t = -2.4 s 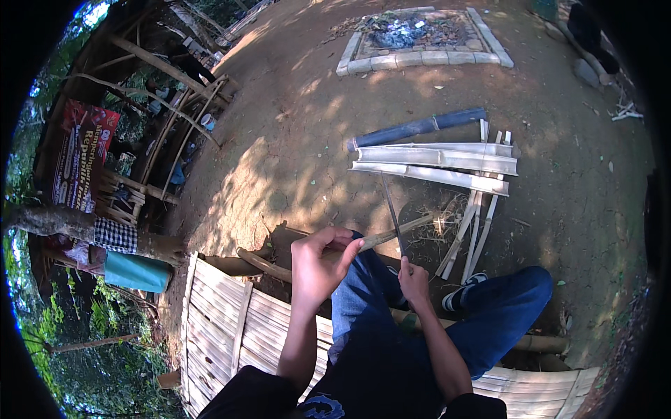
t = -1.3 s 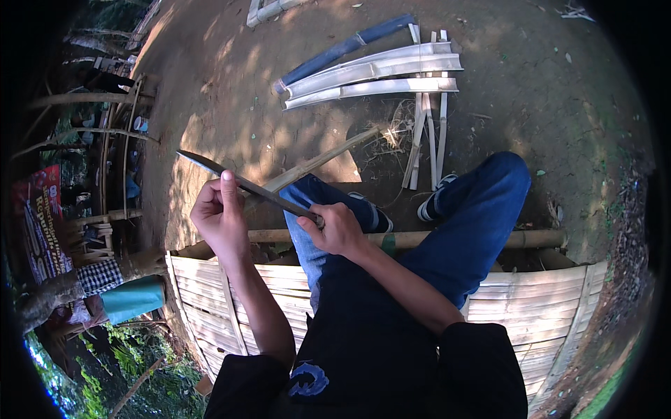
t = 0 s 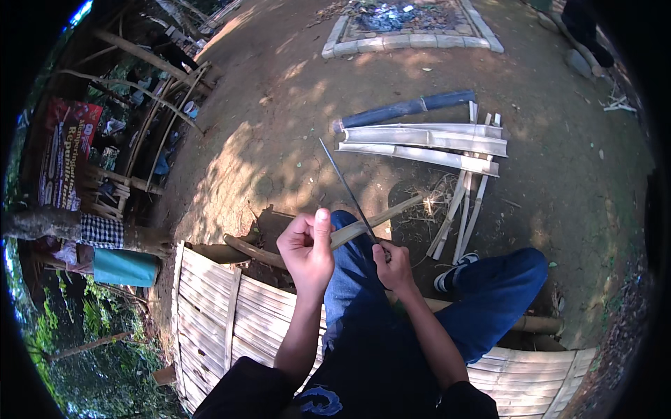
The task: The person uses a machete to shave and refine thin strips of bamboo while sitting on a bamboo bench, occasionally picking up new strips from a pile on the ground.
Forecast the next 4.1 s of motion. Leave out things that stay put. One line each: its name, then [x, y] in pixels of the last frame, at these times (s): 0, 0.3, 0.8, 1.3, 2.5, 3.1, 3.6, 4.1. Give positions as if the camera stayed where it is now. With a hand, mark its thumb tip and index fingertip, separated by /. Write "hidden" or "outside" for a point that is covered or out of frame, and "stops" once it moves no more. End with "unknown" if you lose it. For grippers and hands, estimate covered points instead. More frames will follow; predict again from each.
machete with long dark blade: [352, 197] [374, 193] [397, 196] [353, 200] [323, 184] [318, 188] [328, 174] [395, 190]
long thin bamboo strip: [362, 226] [346, 215] [350, 174] [341, 200] [350, 177] [354, 185] stops
left hand: [318, 211]/[326, 236] [292, 198]/[301, 219] [301, 172]/[304, 189] [298, 201]/[300, 217] [228, 148]/[241, 168] [226, 164]/[241, 186] [218, 160]/[231, 183] [217, 153]/[225, 174]
right hand: [375, 244]/[378, 253] [390, 231]/[391, 254] [403, 230]/[403, 248] [378, 233]/[379, 247] [356, 214]/[360, 221] [356, 212]/[362, 217] [357, 202]/[363, 209] [398, 211]/[399, 223]

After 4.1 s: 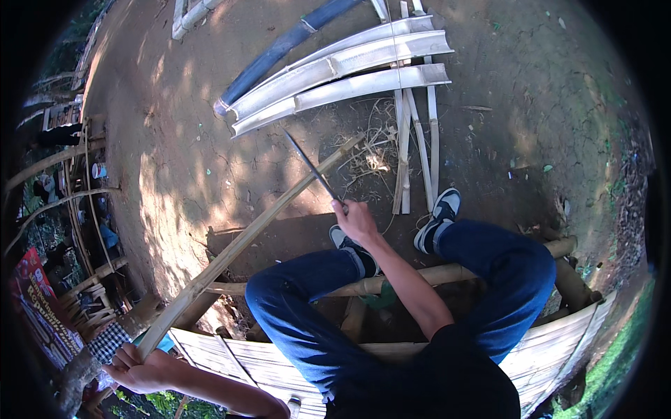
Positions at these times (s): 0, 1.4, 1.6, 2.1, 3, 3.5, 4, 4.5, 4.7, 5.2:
machete with long dark blade: [316, 172] [214, 268] [223, 249] [196, 295] [236, 278] [253, 252] [276, 259] [267, 254] [282, 244] [295, 239]
long thin bamboo strip: [246, 238] [214, 326] [230, 345] [246, 399] [260, 390] [260, 373] [262, 374] [266, 372] [264, 369] [253, 361]
left hand: [103, 361]/[124, 373] [135, 373]/[164, 388] [151, 388]/[181, 400] outside [181, 417]/outside [178, 405]/[210, 411] [174, 406]/[206, 411] [184, 406]/[215, 412] [179, 404]/[209, 408] [166, 397]/[196, 403]
right hand: [332, 203]/[341, 209] [258, 304]/[271, 293] [273, 284]/[291, 276] [272, 332]/[281, 315] [293, 318]/[300, 304] [299, 296]/[312, 287] [301, 294]/[312, 290] [305, 297]/[312, 290] [311, 287]/[321, 285] [313, 283]/[326, 285]

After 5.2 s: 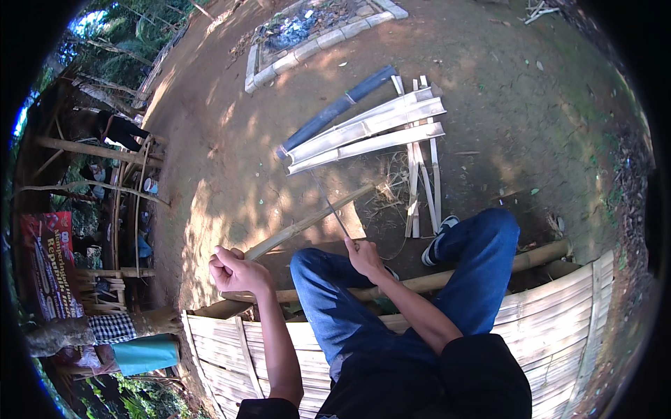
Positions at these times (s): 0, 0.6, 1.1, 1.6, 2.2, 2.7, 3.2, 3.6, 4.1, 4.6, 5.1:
machete with long dark blade: [332, 209] [299, 222] [304, 217] [310, 222] [293, 245] [317, 222] [345, 210] [334, 211] [323, 214] [332, 214] [321, 218]
long thin bamboo strip: [299, 226] [301, 231] [303, 241] [314, 244] [310, 247] [308, 247] [316, 240] [321, 233] [324, 233] [320, 232] [316, 227]
left hand: [215, 249]/[234, 266] [221, 263]/[237, 283] [233, 269]/[250, 289] [242, 279]/[257, 299] [243, 278]/[260, 297] [275, 278]/[279, 294] [272, 280]/[275, 294] [258, 277]/[267, 292] [259, 273]/[269, 291] [256, 266]/[270, 285] [243, 262]/[266, 280]
right hand: [340, 241]/[348, 254] [327, 254]/[335, 257] [327, 252]/[337, 258] [335, 254]/[348, 261] [331, 267]/[343, 269] [346, 250]/[355, 248] [355, 240]/[362, 245] [351, 241]/[356, 246] [349, 243]/[354, 246] [352, 244]/[355, 247] [346, 246]/[350, 250]

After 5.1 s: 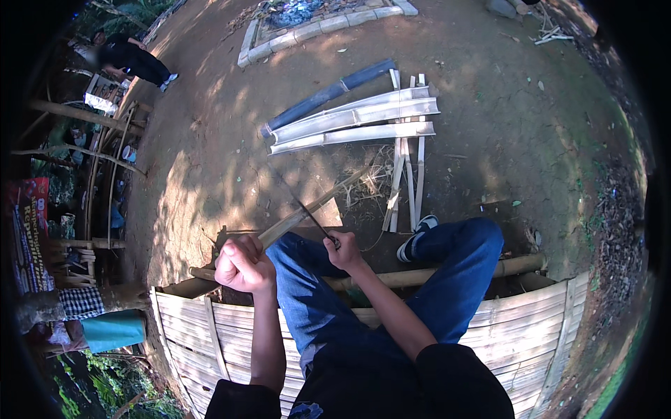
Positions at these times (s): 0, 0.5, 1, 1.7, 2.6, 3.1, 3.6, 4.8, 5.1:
machete with long dark blade: [301, 204] [290, 197] [242, 184] [250, 188] [271, 170] [283, 165] [301, 170] [326, 167] [237, 190]
long thin bamboo strip: [301, 215] [284, 181] [268, 168] [268, 175] [277, 174] [278, 168] [281, 177] [275, 170] [278, 167]
left hand: [221, 247]/[243, 267] [175, 208]/[204, 231] [151, 181]/[176, 206] [148, 193]/[172, 214] [157, 193]/[178, 219] [153, 178]/[175, 208] [157, 195]/[177, 222] [169, 200]/[190, 220] [181, 198]/[201, 218]
right hand: [324, 235]/[326, 239] [311, 224]/[315, 230] [287, 210]/[294, 215] [290, 210]/[300, 215] [292, 204]/[299, 213] [300, 197]/[303, 206] [310, 193]/[314, 206] [341, 185]/[351, 201] [290, 211]/[299, 211]

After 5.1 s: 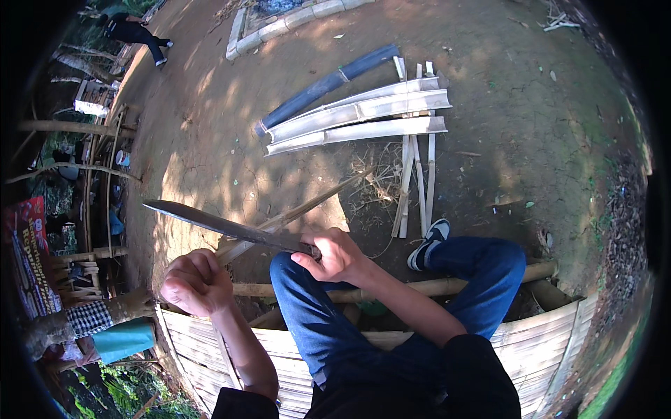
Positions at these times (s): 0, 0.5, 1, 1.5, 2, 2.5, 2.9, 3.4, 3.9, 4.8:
machete with long dark blade: [233, 229] [283, 200] [305, 195] [308, 193] [295, 195] [245, 219] [304, 176] [333, 182] [364, 177] [295, 182]
long thin bamboo strip: [278, 222] [264, 213] [279, 228] [281, 232] [283, 231] [295, 226] [293, 218] [287, 208] [285, 200] [264, 201]
left hand: [165, 288]/[195, 294] [131, 254]/[154, 275] [155, 293]/[183, 309] [157, 289]/[185, 309] [155, 281]/[185, 302] [157, 284]/[190, 304] [146, 270]/[181, 296] [130, 262]/[156, 286] [121, 236]/[143, 263] [110, 220]/[124, 245]
right hand: [297, 252]/[307, 247] [296, 231]/[307, 239] [326, 229]/[337, 238] [329, 224]/[340, 236] [322, 228]/[332, 236] [299, 240]/[312, 234] [321, 216]/[329, 229] [342, 203]/[348, 218] [362, 197]/[366, 211] [314, 216]/[320, 222]

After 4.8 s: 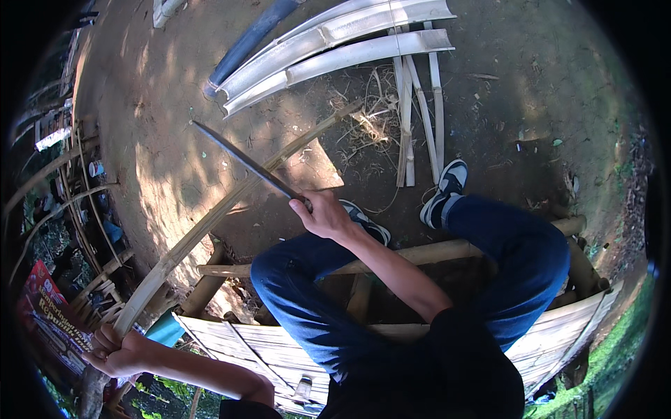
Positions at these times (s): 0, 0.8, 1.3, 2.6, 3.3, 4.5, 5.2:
machete with long dark blade: [252, 167] [270, 152] [225, 182] [353, 116] [318, 115] [318, 119] [368, 106]
long thin bamboo strip: [218, 213] [227, 230] [227, 224] [238, 214] [243, 216] [240, 216] [202, 307]
left hand: [82, 348]/[105, 359] [99, 380]/[127, 388] [89, 387]/[115, 397] [94, 383]/[119, 395] [102, 392]/[125, 401] [96, 395]/[121, 398] [125, 377]/[154, 382]
right hand: [288, 208]/[301, 207] [299, 187]/[312, 191] [283, 207]/[297, 203] [352, 149]/[359, 164] [333, 146]/[341, 162] [345, 148]/[356, 160] [382, 151]/[376, 180]

